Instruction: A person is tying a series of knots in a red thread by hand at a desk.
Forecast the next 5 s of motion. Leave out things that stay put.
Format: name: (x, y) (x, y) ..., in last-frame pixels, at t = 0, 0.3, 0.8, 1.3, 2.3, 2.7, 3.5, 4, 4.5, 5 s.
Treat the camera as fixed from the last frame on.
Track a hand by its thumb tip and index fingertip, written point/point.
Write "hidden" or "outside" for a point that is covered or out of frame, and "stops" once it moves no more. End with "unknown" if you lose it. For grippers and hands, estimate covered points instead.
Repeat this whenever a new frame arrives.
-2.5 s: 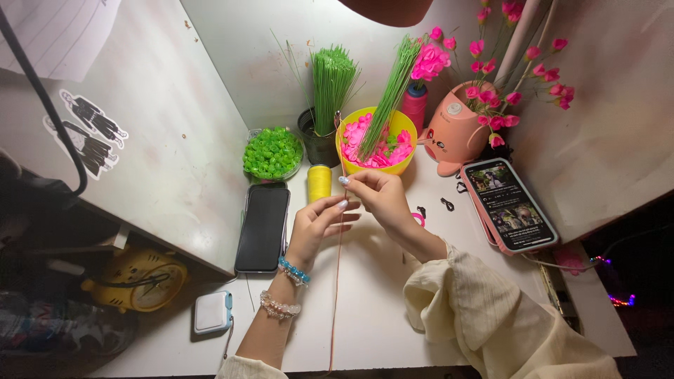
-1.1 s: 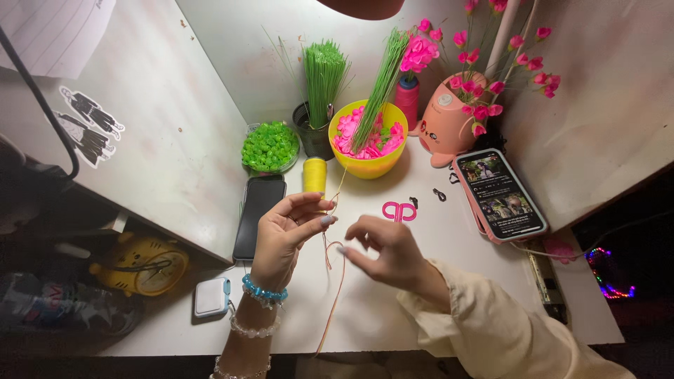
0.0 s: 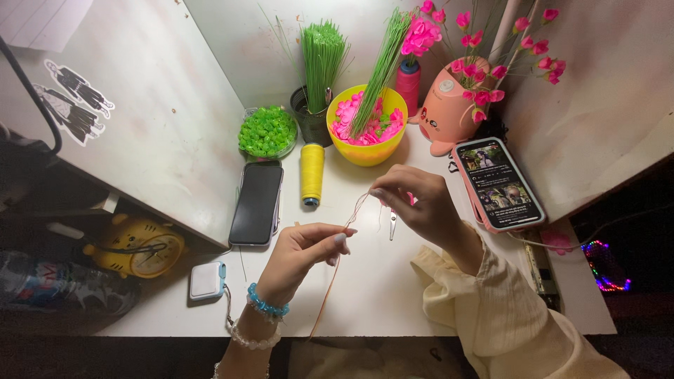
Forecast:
red thread: (337, 263) (326, 247) (326, 266) (326, 263) (329, 250) (323, 278) (323, 261) (325, 265) (326, 268) (318, 258)
left hand: (341, 239)/(350, 231) (319, 227)/(327, 228) (330, 238)/(330, 244) (319, 232)/(326, 220) (318, 242)/(338, 245) (307, 242)/(320, 247) (324, 251)/(324, 269) (319, 247)/(326, 264) (315, 250)/(317, 273) (303, 249)/(310, 269)
right hand: (376, 188)/(370, 191) (378, 186)/(375, 190) (339, 242)/(333, 236) (340, 235)/(340, 235) (345, 244)/(338, 247) (334, 248)/(316, 237) (332, 239)/(315, 238) (331, 238)/(316, 236) (327, 247)/(330, 247) (356, 228)/(368, 244)

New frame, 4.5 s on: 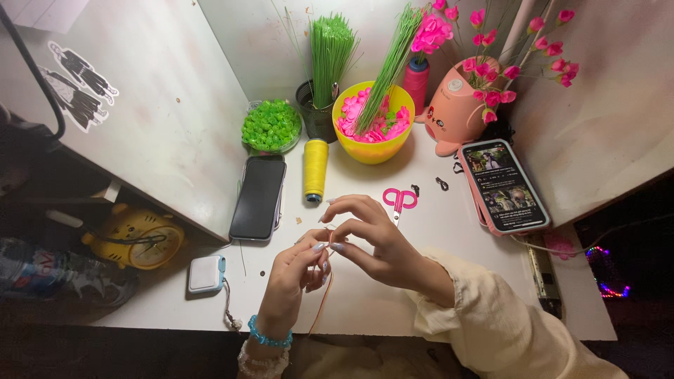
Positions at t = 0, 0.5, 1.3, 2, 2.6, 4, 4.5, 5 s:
red thread: (330, 265) (321, 254) (318, 276) (315, 243) (324, 263) (301, 240) (297, 236) (295, 237)
left hand: (319, 246)/(320, 269) (306, 245)/(312, 266) (304, 245)/(315, 268) (295, 242)/(310, 244) (321, 251)/(333, 260) (277, 232)/(293, 242) (266, 234)/(282, 243) (267, 235)/(283, 244)
right hand: (332, 244)/(335, 244) (362, 226)/(373, 242) (338, 263)/(327, 253) (369, 247)/(366, 254) (352, 263)/(331, 227) (344, 258)/(354, 275) (349, 229)/(335, 260) (345, 246)/(336, 265)

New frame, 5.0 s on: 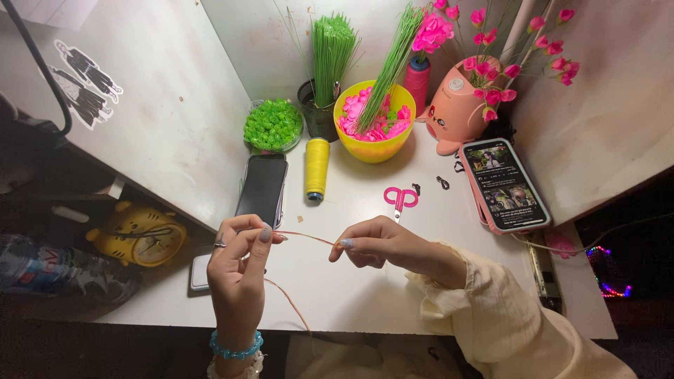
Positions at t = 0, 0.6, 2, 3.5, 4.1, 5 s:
red thread: (295, 234) (295, 237) (292, 244) (317, 221) (360, 219) (312, 233)
left hand: (267, 232)/(282, 241) (263, 233)/(280, 242) (260, 241)/(276, 250) (338, 187)/(338, 185) (373, 206)/(376, 200) (298, 166)/(298, 156)
right hand: (344, 243)/(335, 262) (345, 243)/(341, 263) (342, 248)/(362, 267) (394, 177)/(392, 196) (388, 179)/(385, 194) (419, 187)/(409, 185)

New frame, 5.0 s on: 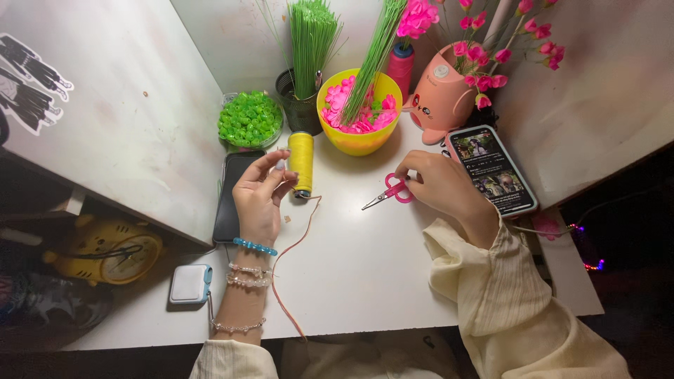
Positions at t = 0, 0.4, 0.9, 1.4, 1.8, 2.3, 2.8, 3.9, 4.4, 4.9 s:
red thread: (303, 236) (307, 229) (309, 224) (306, 234) (324, 245) (325, 248) (312, 241) (318, 238) stops
pink-handled scissors: (391, 192) (383, 202) (380, 210) (375, 209) (374, 210) (373, 209) (391, 194) stops
left hand: (283, 165)/(282, 154) (315, 180)/(311, 154) (330, 192)/(324, 154) (331, 213)/(335, 167) (331, 228)/(347, 184) (331, 231)/(350, 189) (329, 205)/(322, 148) (345, 207)/(345, 202) (340, 193)/(340, 188) (339, 191)/(339, 190)
right hand: (411, 180)/(400, 179) (397, 206)/(388, 192) (391, 223)/(381, 207) (371, 226)/(367, 216) (372, 226)/(364, 218) (370, 227)/(361, 219) (399, 200)/(394, 188) (361, 194)/(352, 190) (350, 198)/(349, 189) (354, 197)/(352, 198)

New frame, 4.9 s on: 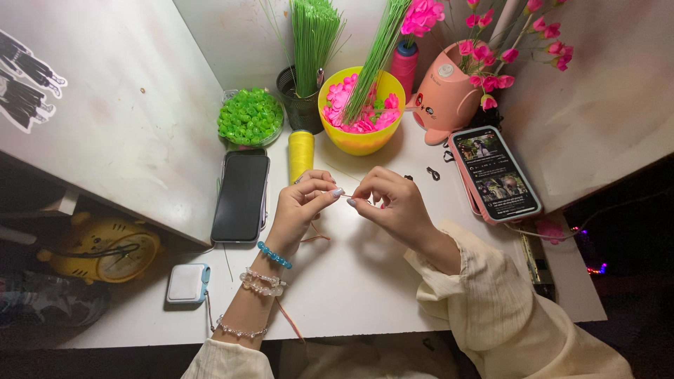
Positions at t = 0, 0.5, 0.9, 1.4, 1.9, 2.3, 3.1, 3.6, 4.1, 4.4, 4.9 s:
red thread: (319, 236) (321, 235) (323, 234) (325, 235) (325, 234) (328, 232) (331, 230) (334, 227) (331, 226) (327, 228) (325, 231)
right hand: (355, 199)/(353, 200) (346, 211)/(343, 185) (347, 201)/(343, 191) (350, 201)/(346, 195) (353, 200)/(348, 195) (354, 201)/(349, 195) (360, 201)/(353, 198) (356, 199)/(353, 194) (362, 193)/(359, 191) (362, 193)/(359, 191) (357, 197)/(354, 194)

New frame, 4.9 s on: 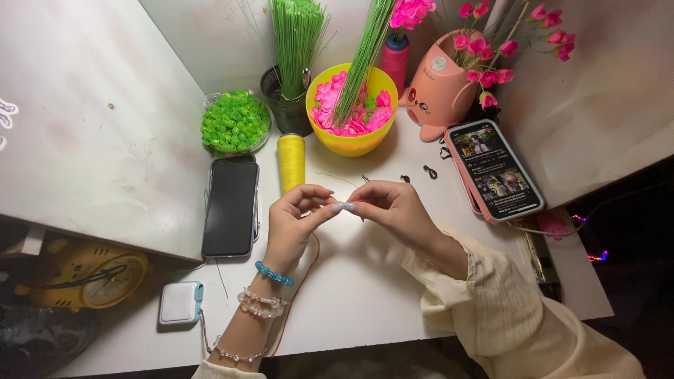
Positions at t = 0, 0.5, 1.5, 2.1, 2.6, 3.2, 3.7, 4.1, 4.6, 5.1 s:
red thread: (318, 245) (315, 249) (309, 255) (307, 258) (305, 262) (309, 265) (307, 269) (302, 273) (287, 274) (290, 204)
left hand: (340, 206)/(329, 193) (332, 202)/(324, 192) (338, 203)/(333, 191) (340, 208)/(335, 195) (341, 210)/(335, 197) (347, 216)/(342, 200) (347, 217)/(349, 200) (349, 219)/(352, 208) (338, 206)/(343, 207) (292, 186)/(305, 186)
right hand: (350, 207)/(346, 204) (353, 208)/(351, 206) (375, 185)/(363, 174) (363, 201)/(360, 208) (359, 210)/(356, 214) (364, 189)/(360, 204) (368, 182)/(364, 198) (368, 189)/(363, 191) (389, 181)/(380, 166) (336, 96)/(324, 77)

